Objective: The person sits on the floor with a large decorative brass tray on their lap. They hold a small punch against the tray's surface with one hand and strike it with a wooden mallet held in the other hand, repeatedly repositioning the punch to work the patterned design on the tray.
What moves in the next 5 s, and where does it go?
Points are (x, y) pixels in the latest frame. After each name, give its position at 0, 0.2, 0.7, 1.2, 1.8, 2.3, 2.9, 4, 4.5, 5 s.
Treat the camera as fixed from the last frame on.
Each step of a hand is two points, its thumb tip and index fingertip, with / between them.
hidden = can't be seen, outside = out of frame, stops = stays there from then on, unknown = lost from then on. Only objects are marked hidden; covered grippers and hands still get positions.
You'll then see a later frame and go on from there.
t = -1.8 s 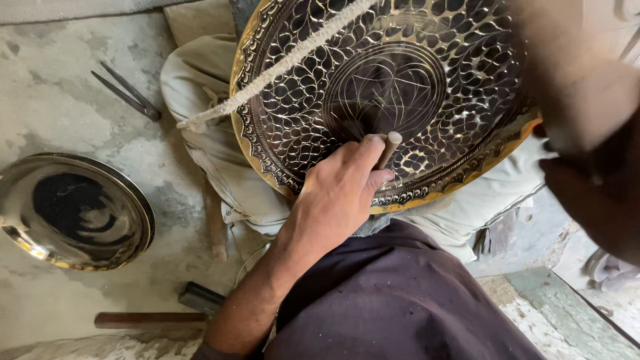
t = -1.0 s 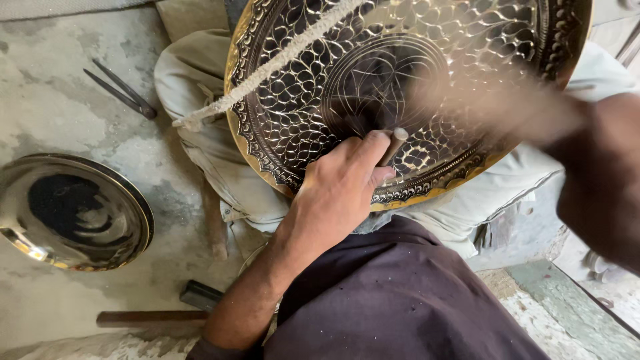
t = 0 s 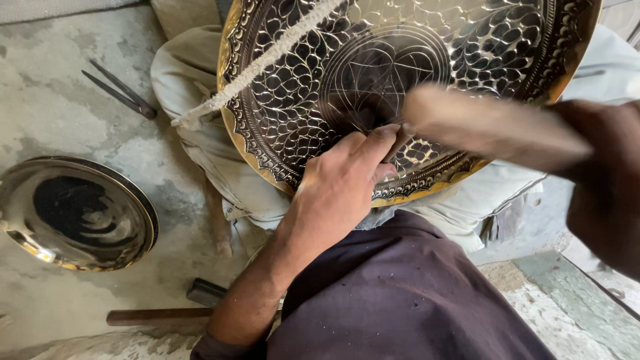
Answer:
wooden mallet: (495, 128) (491, 132) (569, 151) (568, 96) (552, 94) (561, 90) (460, 82) (503, 64) (512, 75) (585, 34)
small metal punch: (399, 141) (398, 141) (299, 190) (194, 179) (271, 150) (353, 103) (374, 113) (376, 108) (359, 102) (363, 103)
left hand: (396, 168)/(399, 129) (394, 168)/(397, 130) (325, 183)/(318, 170) (210, 175)/(195, 171) (306, 160)/(284, 141) (367, 124)/(357, 86) (372, 132)/(375, 101) (367, 132)/(373, 102) (368, 127)/(363, 90) (368, 128)/(362, 94)
right hand: (585, 159)/(557, 107) (569, 169)/(550, 120) (549, 186)/(559, 155) (525, 120)/(538, 115) (512, 116)/(525, 111) (515, 125)/(532, 108) (514, 119)/(538, 61) (522, 121)/(540, 83) (552, 125)/(570, 68) (540, 98)/(534, 56)

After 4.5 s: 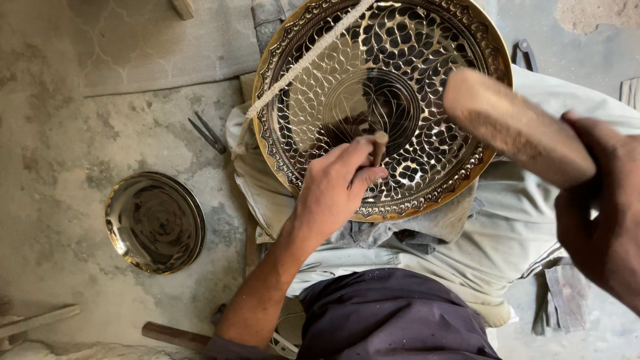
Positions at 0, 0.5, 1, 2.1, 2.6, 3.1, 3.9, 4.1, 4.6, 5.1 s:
wooden mallet: (520, 128) (585, 92) (467, 146) (471, 160) (609, 134) (477, 169) (500, 161) (560, 142) (498, 139) (469, 149)
small metal punch: (379, 148) (384, 149) (382, 154) (387, 164) (399, 165) (393, 167) (402, 163) (385, 158) stops
left hand: (387, 170)/(383, 138) (388, 172)/(382, 142) (386, 175)/(379, 148) (388, 181)/(391, 152) (390, 185)/(395, 156) (391, 186)/(399, 160) (393, 179)/(399, 153) (386, 178)/(386, 143) (388, 180)/(389, 146) (382, 179)/(386, 149)
right hand: (573, 177)/(575, 121) (557, 151)/(537, 111) (534, 168)/(530, 122) (548, 197)/(538, 139) (537, 214)/(541, 163) (540, 213)/(539, 165) (549, 196)/(544, 162) (536, 177)/(526, 143) (557, 170)/(544, 130) (528, 189)/(529, 143)

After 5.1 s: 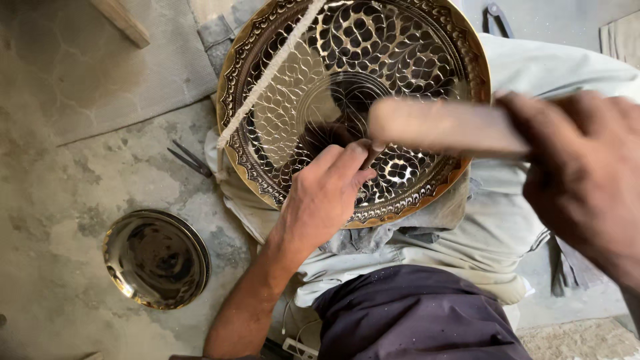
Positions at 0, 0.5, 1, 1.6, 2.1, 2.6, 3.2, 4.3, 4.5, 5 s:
wooden mallet: (455, 127) (459, 122) (485, 98) (513, 110) (481, 154) (546, 47) (440, 76) (446, 98) (450, 95) (410, 131)
small metal punch: (373, 153) (375, 151) (377, 152) (383, 153) (353, 157) (350, 162) (353, 162) (370, 161) stops
left hand: (374, 174)/(372, 143) (376, 172)/(376, 138) (376, 175)/(375, 142) (380, 175)/(381, 141) (367, 169)/(359, 147) (360, 171)/(351, 154) (363, 174)/(354, 155) (372, 178)/(366, 155) (373, 177)/(368, 152) (376, 178)/(372, 152)
right hand: (522, 157)/(514, 111) (518, 151)/(503, 123) (521, 149)/(512, 101) (546, 157)/(520, 130) (534, 172)/(529, 124) (485, 158)/(521, 109) (448, 153)/(464, 115) (454, 160)/(478, 131) (448, 160)/(479, 124) (479, 185)/(502, 149)

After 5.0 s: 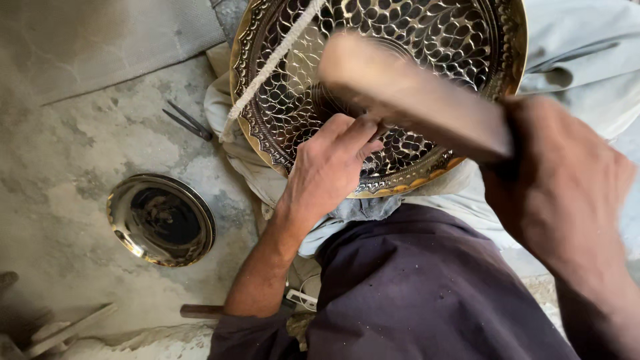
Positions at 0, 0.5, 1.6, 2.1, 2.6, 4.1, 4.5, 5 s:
wooden mallet: (420, 98) (499, 80) (486, 88) (520, 96) (501, 87) (472, 95) (597, 96) (590, 108)
small metal punch: (380, 130) (363, 128) (355, 136) (357, 135) (361, 135) (376, 129) (379, 128) (291, 143)
left hand: (381, 145)/(379, 119) (372, 144)/(366, 114) (362, 148)/(357, 128) (362, 149)/(356, 126) (363, 150)/(361, 124) (370, 149)/(370, 122) (377, 150)/(373, 120) (322, 147)/(307, 130)
right hand: (484, 154)/(512, 120) (475, 161)/(508, 100) (470, 152)/(475, 117) (456, 157)/(487, 109) (477, 162)/(503, 122) (493, 163)/(507, 132) (522, 157)/(526, 134) (526, 164)/(545, 140)

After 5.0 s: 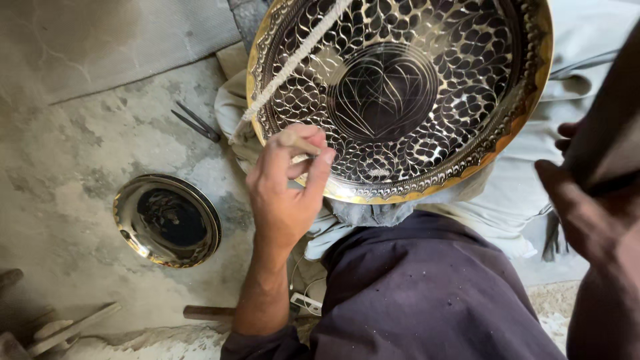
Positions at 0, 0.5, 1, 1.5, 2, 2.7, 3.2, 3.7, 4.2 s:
wooden mallet: (610, 115) (638, 91) (518, 108) (501, 111) (515, 104) (539, 122) (623, 110) (519, 127) (632, 132)
small metal punch: (302, 146) (399, 112) (413, 117) (406, 120) (417, 115) (413, 112) (418, 117) (418, 120) (392, 115)
left hand: (333, 150)/(318, 133) (402, 133)/(404, 100) (411, 130)/(417, 100) (409, 132)/(418, 99) (406, 132)/(421, 103) (406, 131)/(416, 98) (402, 132)/(416, 100) (400, 136)/(418, 106) (392, 135)/(395, 103)
right hand: (541, 171)/(562, 147) (585, 162)/(598, 147) (587, 157)/(595, 114) (583, 146)/(580, 102) (581, 165)/(586, 121) (585, 165)/(605, 117) (559, 169)/(579, 134) (572, 193)/(571, 141) (583, 152)/(602, 108)

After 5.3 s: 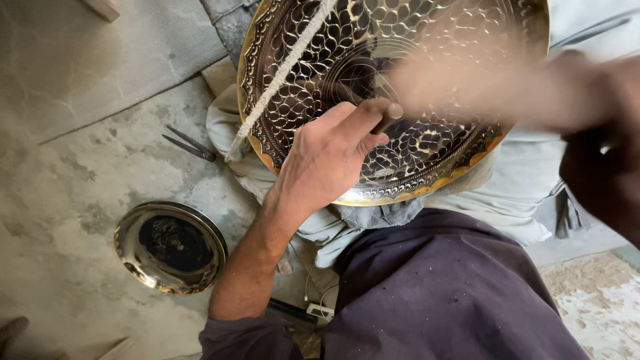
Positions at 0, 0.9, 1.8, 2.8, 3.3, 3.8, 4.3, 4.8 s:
wooden mallet: (490, 88) (521, 118) (466, 80) (427, 91) (436, 86) (544, 60) (532, 71) (550, 68)
small metal punch: (389, 117) (354, 144) (358, 152) (366, 151) (366, 150) (387, 138) (387, 151) (376, 153)
left hand: (387, 137)/(391, 99) (363, 156)/(357, 135) (377, 160)/(360, 150) (383, 160)/(367, 150) (382, 161)/(364, 153) (397, 156)/(387, 129) (399, 168)/(389, 149) (388, 158)/(377, 150)
right hand: (568, 126)/(557, 82) (565, 162)/(565, 125) (562, 94)/(557, 32) (532, 89)/(490, 39) (542, 90)/(511, 45) (579, 108)/(571, 59) (575, 115)/(578, 69) (573, 121)/(585, 79)

